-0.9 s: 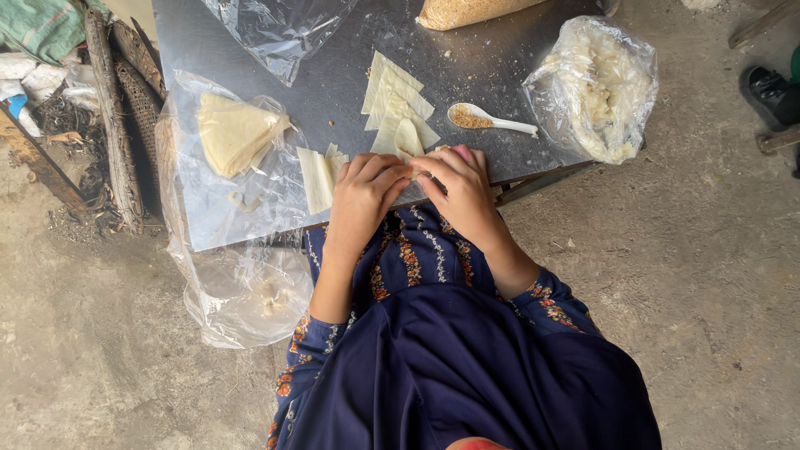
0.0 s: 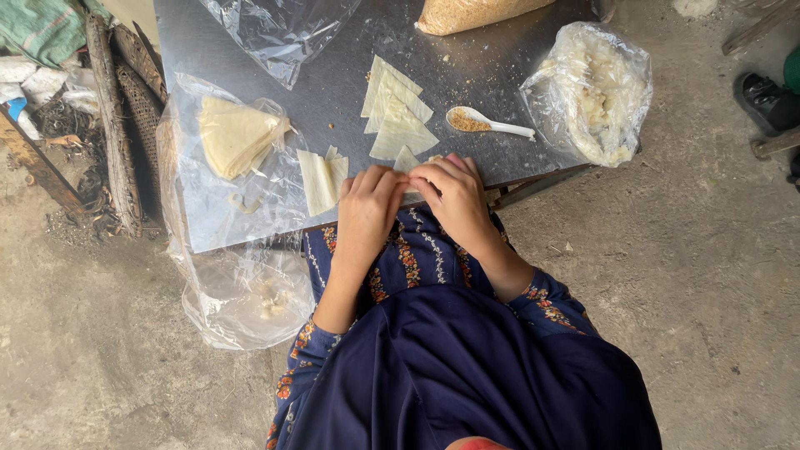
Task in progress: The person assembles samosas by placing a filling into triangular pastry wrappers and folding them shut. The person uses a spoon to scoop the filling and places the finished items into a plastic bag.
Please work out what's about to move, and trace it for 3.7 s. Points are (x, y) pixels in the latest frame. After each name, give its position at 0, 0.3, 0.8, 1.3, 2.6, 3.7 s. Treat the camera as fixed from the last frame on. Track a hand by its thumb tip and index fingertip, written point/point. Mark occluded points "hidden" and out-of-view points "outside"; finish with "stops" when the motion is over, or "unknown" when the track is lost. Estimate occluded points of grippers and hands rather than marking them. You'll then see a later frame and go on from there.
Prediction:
filled triangular pastry wrapper: (406, 169) (406, 168) (405, 164) (403, 161) (402, 143) hidden
left hand: (405, 186)/(402, 176) (400, 186)/(401, 177) (399, 182)/(399, 168) (399, 178)/(396, 162) (396, 161)/(396, 136) (159, 324)/(153, 315)
right hand: (412, 181)/(414, 174) (412, 186)/(414, 179) (405, 180)/(408, 171) (404, 172)/(403, 159) (429, 151)/(420, 128) (493, 132)/(495, 116)

